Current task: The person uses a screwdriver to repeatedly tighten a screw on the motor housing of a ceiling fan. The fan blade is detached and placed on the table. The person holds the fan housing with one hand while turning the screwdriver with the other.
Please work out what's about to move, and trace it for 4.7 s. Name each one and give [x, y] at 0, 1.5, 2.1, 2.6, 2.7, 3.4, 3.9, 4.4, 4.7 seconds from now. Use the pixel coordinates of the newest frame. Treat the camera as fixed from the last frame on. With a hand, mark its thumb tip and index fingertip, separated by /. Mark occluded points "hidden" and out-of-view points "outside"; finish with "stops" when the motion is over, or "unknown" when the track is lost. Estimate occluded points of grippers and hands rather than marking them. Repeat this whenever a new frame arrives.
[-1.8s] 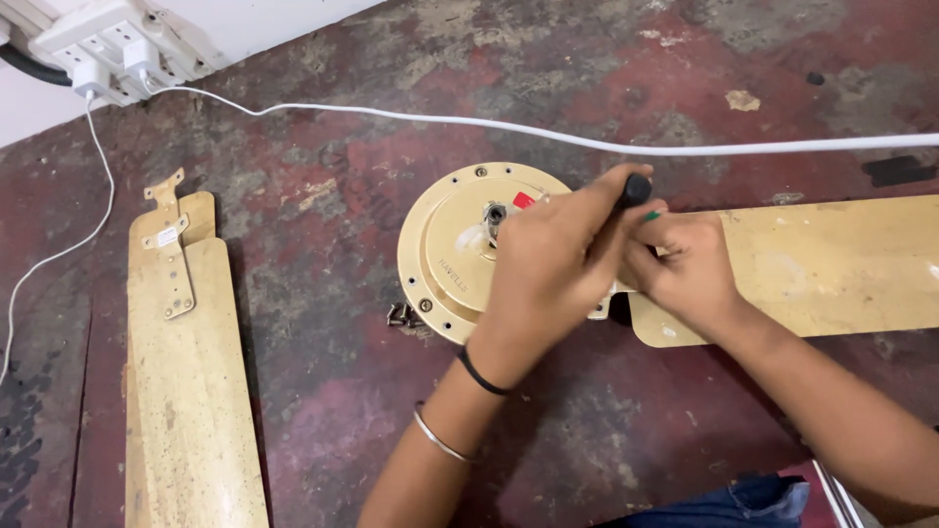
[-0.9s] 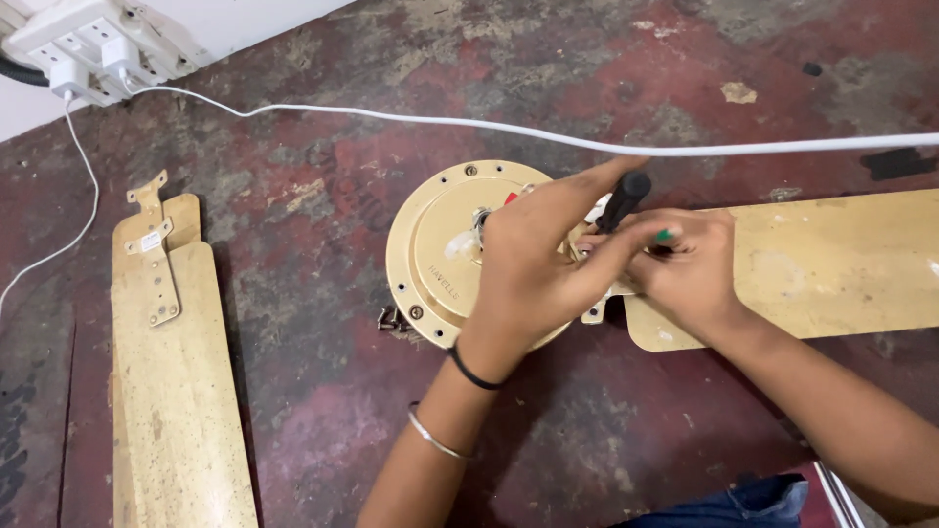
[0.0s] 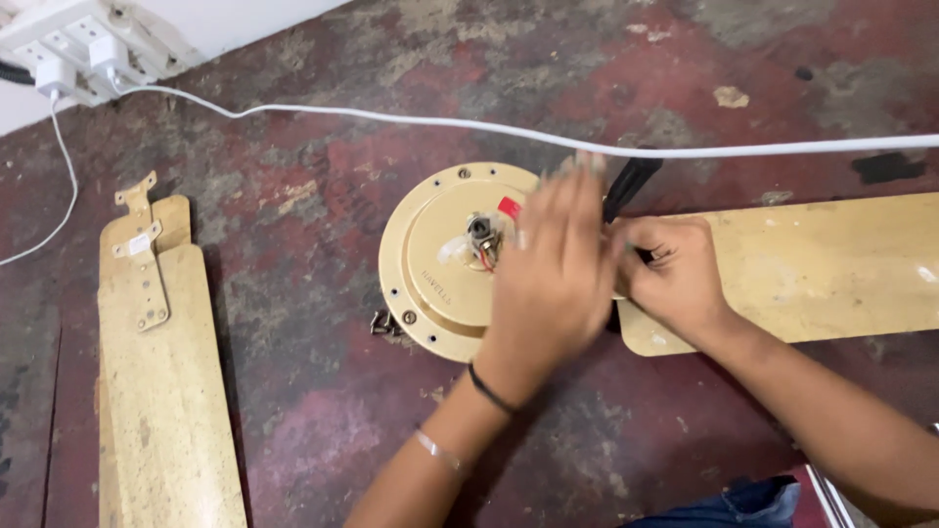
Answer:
black-handled screwdriver: [618, 198] [641, 191] [584, 156] [656, 181] [652, 179] [691, 179] [578, 170] [563, 225] [570, 207]
left hand: [631, 243]/[604, 168] [647, 331]/[598, 271] [639, 325]/[611, 286] stops
right hand: [619, 238]/[622, 249] [672, 183]/[650, 101] [568, 141]/[628, 108] [658, 139]/[702, 123] [677, 149]/[694, 129] [740, 168]/[728, 146] [612, 150]/[545, 131] [576, 243]/[548, 214] [572, 219]/[561, 182]

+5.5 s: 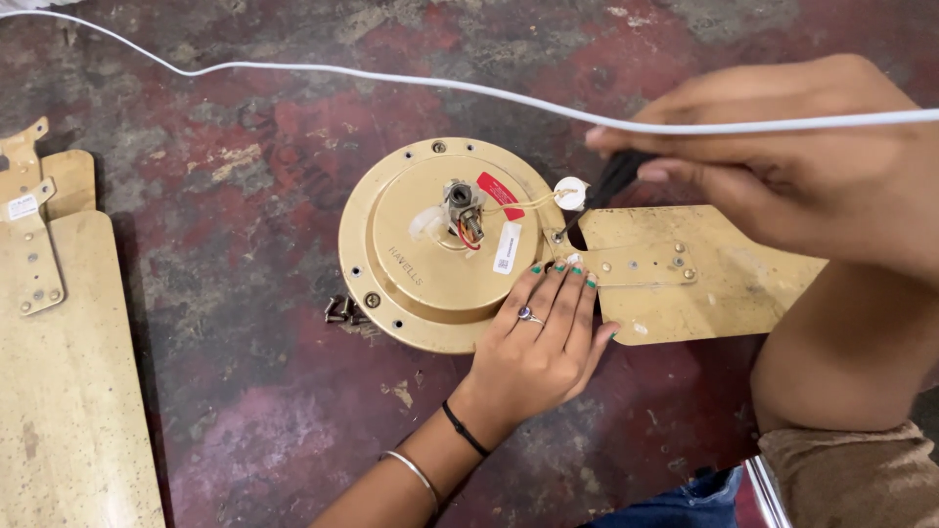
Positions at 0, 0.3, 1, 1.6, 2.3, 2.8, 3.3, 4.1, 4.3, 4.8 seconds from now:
black-handled screwdriver: [606, 186] [600, 173] [625, 187] [645, 208] [600, 210] [637, 202] [651, 219] [601, 182] [595, 185] [613, 183]
right hand: [648, 171]/[623, 136] [656, 140]/[608, 107] [672, 164]/[663, 132] [705, 215]/[690, 199] [672, 208]/[624, 182] [689, 198]/[649, 171] [653, 237]/[657, 220] [605, 180]/[605, 123] [593, 175]/[598, 126] [619, 200]/[623, 152]

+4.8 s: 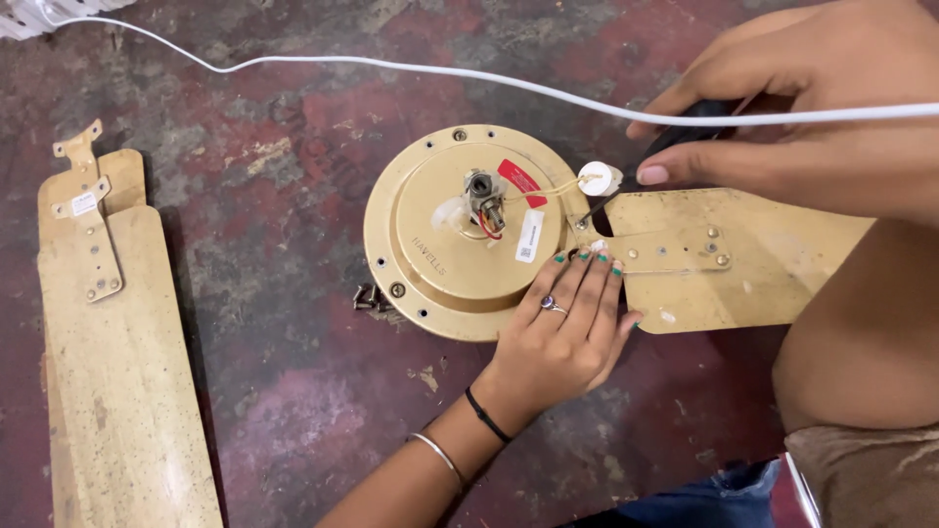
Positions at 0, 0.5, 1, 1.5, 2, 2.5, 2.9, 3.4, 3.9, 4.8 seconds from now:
black-handled screwdriver: [646, 163] [641, 160] [636, 146] [622, 144] [615, 144] [616, 140] [637, 129] [602, 147] [632, 136] [619, 138]
right hand: [651, 182]/[657, 129] [654, 158]/[659, 101] [632, 137]/[616, 72] [639, 130]/[619, 89] [646, 122]/[603, 95] [645, 125]/[589, 67] [663, 108]/[621, 44] [602, 130]/[581, 87] [655, 110]/[645, 88] [637, 118]/[625, 80]

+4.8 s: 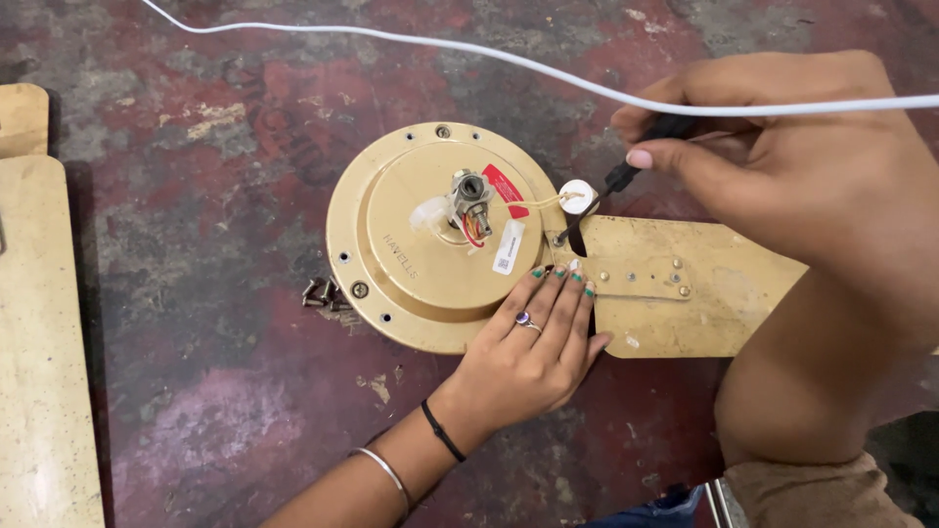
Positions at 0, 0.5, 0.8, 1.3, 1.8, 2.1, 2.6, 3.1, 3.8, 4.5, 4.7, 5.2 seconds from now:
black-handled screwdriver: [624, 173] [633, 174] [627, 180] [651, 206] [639, 194] [639, 171] [614, 195] [645, 213] [624, 212] [604, 221] [627, 222] [625, 229]
right hand: [645, 156]/[637, 118] [652, 140]/[654, 107] [633, 154]/[633, 119] [674, 196]/[667, 182] [656, 164]/[652, 159] [713, 147]/[618, 111] [631, 173]/[625, 133] [671, 191]/[691, 163] [622, 227]/[618, 216] [626, 227]/[616, 172] [655, 218]/[663, 167] [673, 225]/[653, 209]

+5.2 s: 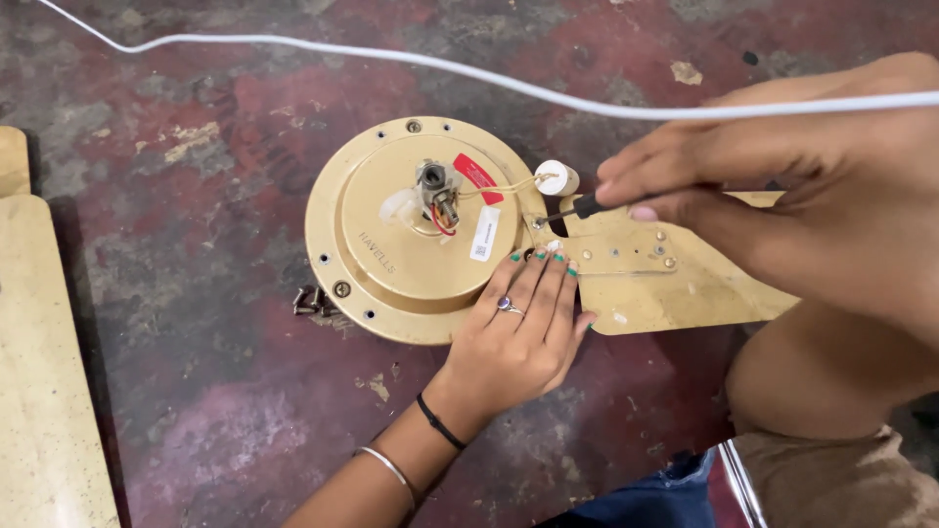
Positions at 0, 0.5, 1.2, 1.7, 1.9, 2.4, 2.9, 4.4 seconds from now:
black-handled screwdriver: [594, 202] [614, 164] [595, 151] [587, 160] [595, 164] [604, 160] [586, 182] [593, 160]
left hand: [586, 313]/[564, 274] [584, 313]/[565, 274] [583, 315]/[565, 274] [584, 315]/[565, 273] [584, 314]/[565, 273] [586, 313]/[566, 274] [574, 231]/[554, 170] [562, 204]/[568, 184]
right hand: [641, 193]/[618, 178] [651, 132]/[657, 90] [586, 142]/[626, 86] [592, 137]/[583, 86] [645, 144]/[583, 105] [578, 109]/[659, 101] [560, 141]/[617, 143] [628, 112]/[649, 79]

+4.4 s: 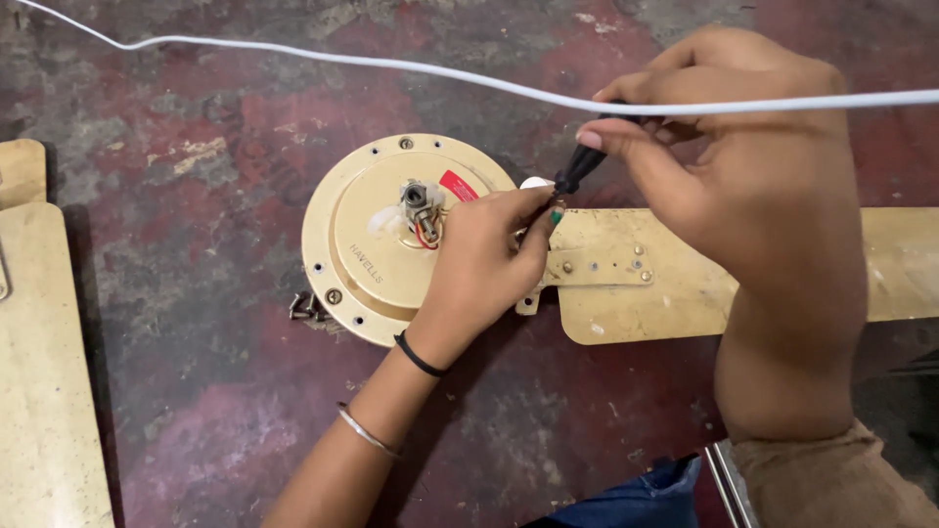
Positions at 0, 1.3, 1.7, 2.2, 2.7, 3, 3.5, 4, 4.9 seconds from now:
black-handled screwdriver: [575, 172] [569, 158] [564, 171] [569, 168] [581, 144] [570, 166] [571, 155] [577, 153] [581, 159]
left hand: [551, 214]/[556, 195] [552, 204]/[554, 196] [550, 209]/[555, 197] [553, 208]/[554, 202] [566, 199]/[560, 197] [558, 206]/[552, 193] [545, 203]/[547, 175] [546, 205]/[554, 175] [549, 207]/[556, 182]
right hand: [599, 128]/[615, 100] [620, 118]/[603, 74] [608, 123]/[609, 89] [598, 125]/[594, 84] [619, 135]/[588, 86] [592, 139]/[590, 96] [627, 121]/[598, 76] [622, 124]/[594, 70] [609, 120]/[603, 81]

